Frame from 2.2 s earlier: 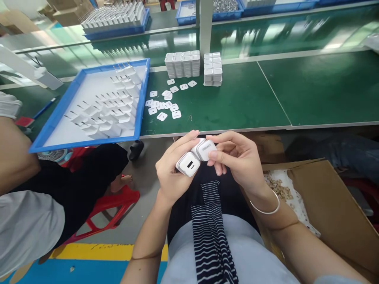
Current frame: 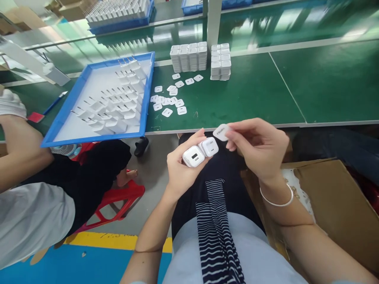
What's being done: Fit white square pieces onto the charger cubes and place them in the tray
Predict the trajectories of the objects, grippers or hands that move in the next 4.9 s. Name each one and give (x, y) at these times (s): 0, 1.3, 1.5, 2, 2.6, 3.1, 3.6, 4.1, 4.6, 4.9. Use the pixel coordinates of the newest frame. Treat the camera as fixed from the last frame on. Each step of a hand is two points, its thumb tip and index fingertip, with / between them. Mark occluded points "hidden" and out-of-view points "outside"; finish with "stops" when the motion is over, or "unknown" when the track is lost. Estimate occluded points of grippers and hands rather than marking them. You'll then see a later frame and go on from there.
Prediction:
white charger cube: (194, 156) (195, 159) (197, 160) (196, 159) (195, 159) (189, 158) (187, 157) (171, 153) (144, 157) (160, 158)
white charger cube: (209, 148) (207, 143) (207, 144) (208, 145) (210, 150) (207, 152) (206, 151) (187, 144) (142, 83) (127, 78)
white square faceplate: (210, 147) (209, 143) (209, 144) (210, 145) (212, 150) (208, 152) (207, 151) (187, 145) hidden hidden
white square faceplate: (222, 132) (199, 158) (199, 159) (199, 158) (196, 158) (189, 159) (187, 157) (172, 153) (146, 156) (162, 157)
left hand: (214, 157)/(208, 138) (206, 153)/(207, 138) (207, 154)/(208, 139) (208, 154)/(210, 140) (213, 157)/(211, 141) (213, 160)/(209, 143) (215, 163)/(207, 141) (189, 152)/(176, 130) (154, 160)/(149, 152) (167, 162)/(161, 149)
right hand: (227, 135)/(226, 133) (202, 158)/(210, 159) (200, 160)/(216, 151) (197, 159)/(219, 150) (198, 165)/(211, 149) (225, 143)/(217, 147) (226, 140)/(224, 137) (189, 136)/(184, 133) (142, 91)/(140, 75) (134, 92)/(127, 86)

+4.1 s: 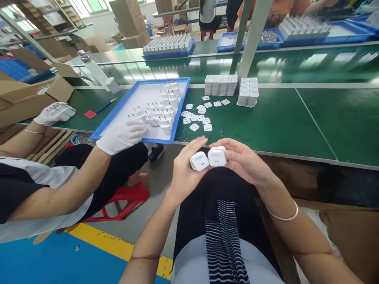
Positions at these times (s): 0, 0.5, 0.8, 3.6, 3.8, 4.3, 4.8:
white charger cube: (199, 162) (174, 160) (186, 164) hidden hidden hidden hidden
white charger cube: (217, 156) (185, 100) (170, 94) hidden hidden hidden hidden
white square faceplate: (200, 162) (176, 159) (188, 163) hidden hidden hidden hidden
pile of loose white square pieces: (197, 118) (197, 118) (197, 118) (197, 118) (197, 118) (197, 118) (197, 109)
left hand: (216, 164)/(208, 142) (182, 165)/(179, 156) (191, 169)/(189, 156) (246, 120)/(244, 118) (242, 131)/(244, 124) (205, 138)/(207, 129) (203, 111)/(197, 98)
right hand: (221, 150)/(215, 146) (184, 106)/(185, 94) (172, 104)/(168, 100) (240, 109)/(238, 118) (239, 129)/(229, 133) (210, 157)/(209, 154) (201, 106)/(204, 102)

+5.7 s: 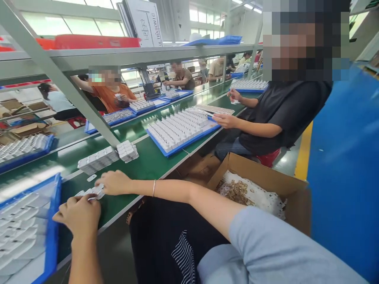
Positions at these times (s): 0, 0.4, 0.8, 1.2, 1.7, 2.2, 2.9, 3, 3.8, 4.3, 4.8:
pile of loose white square pieces: (91, 192) (97, 191) (92, 205) stops
clear sheet of white square pieces: hidden (123, 148) (121, 145) (120, 142) (116, 136) (117, 217) (138, 224) (140, 224) (146, 168) (148, 168) (128, 196)
sheets of white square pieces: hidden hidden hidden hidden (113, 138) (93, 215) (129, 222) (129, 222) (154, 175) stops
left hand: (88, 198)/(95, 195) (90, 196)/(96, 195) (96, 198)/(104, 195) (101, 201)/(108, 195) (98, 193)/(103, 187) (106, 212)/(114, 195) (134, 222)/(125, 208) (129, 223)/(116, 211) (136, 174)/(134, 165) (139, 164)/(141, 166) (120, 193)/(125, 185)
right hand: (99, 186)/(97, 185) (117, 156)/(125, 150) (114, 158)/(118, 154) (115, 159)/(119, 154) (122, 133)/(125, 136) (133, 231)/(126, 206) (135, 216)/(135, 206) (135, 215)/(135, 206) (147, 164)/(145, 162) (147, 161)/(146, 158) (121, 198)/(122, 197)

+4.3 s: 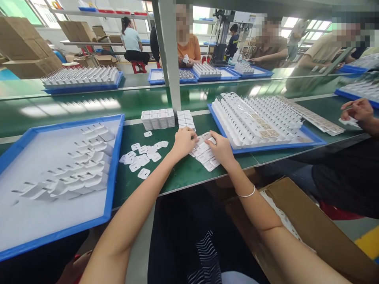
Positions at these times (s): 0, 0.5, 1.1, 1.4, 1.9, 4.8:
clear sheet of white square pieces: (204, 147) (191, 179) (184, 183) (182, 184) stops
left hand: (196, 138)/(197, 141) (184, 171)/(188, 161) (142, 161)/(148, 157) (169, 173)/(174, 174) (173, 175)/(168, 160) (176, 184)/(183, 168)
right hand: (207, 140)/(205, 135) (184, 177)/(183, 175) (179, 183)/(179, 181) (176, 184)/(172, 180) (178, 184)/(177, 182) (172, 187)/(178, 190)

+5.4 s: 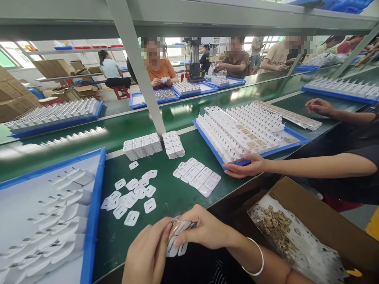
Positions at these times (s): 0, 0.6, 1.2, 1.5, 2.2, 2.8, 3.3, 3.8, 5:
clear sheet of white square pieces: (177, 237) (191, 220) (191, 209) (189, 211) (188, 219) (191, 219) (202, 206) (197, 209) (182, 208)
pair of white square pieces: hidden hidden hidden hidden hidden (174, 214) (163, 211) (153, 208) (153, 208)
left hand: (168, 229)/(173, 221) (140, 206)/(141, 205) (155, 194)/(147, 191) (183, 222)/(186, 201) (181, 212)/(189, 212) (161, 205)/(162, 204) (160, 197)/(154, 202) (190, 223)/(189, 203) (168, 217)/(166, 202)
right hand: (170, 254)/(168, 244) (189, 227)/(191, 223) (189, 214)/(189, 213) (186, 216)/(185, 213) (184, 225)/(180, 224) (196, 234)/(193, 229) (200, 214)/(197, 208) (193, 210)/(193, 205) (189, 206)/(186, 204)

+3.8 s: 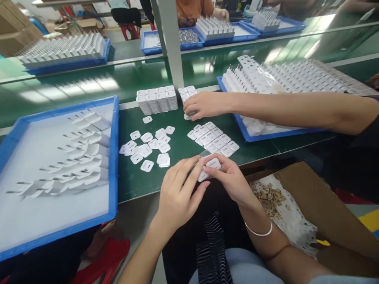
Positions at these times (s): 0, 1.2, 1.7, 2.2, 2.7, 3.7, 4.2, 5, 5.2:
clear sheet of white square pieces: (208, 168) (192, 165) (218, 153) (209, 151) (198, 158) hidden hidden hidden hidden
strip of white square pieces: hidden hidden hidden hidden hidden (219, 137) (213, 136) (197, 168) (193, 177)
pair of white square pieces: hidden (181, 169) (145, 164) (162, 162) (162, 162) hidden hidden hidden hidden
left hand: (198, 179)/(201, 162) (178, 169)/(177, 157) (145, 165)/(143, 156) (184, 174)/(187, 166) (200, 178)/(200, 166) (164, 161)/(164, 151) (174, 179)/(177, 179) (180, 160)/(177, 152) (184, 166)/(182, 149)
right hand: (204, 168)/(204, 164) (200, 164)/(196, 162) (222, 153)/(220, 152) (211, 160)/(216, 160) (200, 172)/(204, 170) (256, 174)/(259, 172) (213, 143)/(216, 127) (201, 181)/(200, 164) (190, 187)/(187, 173)

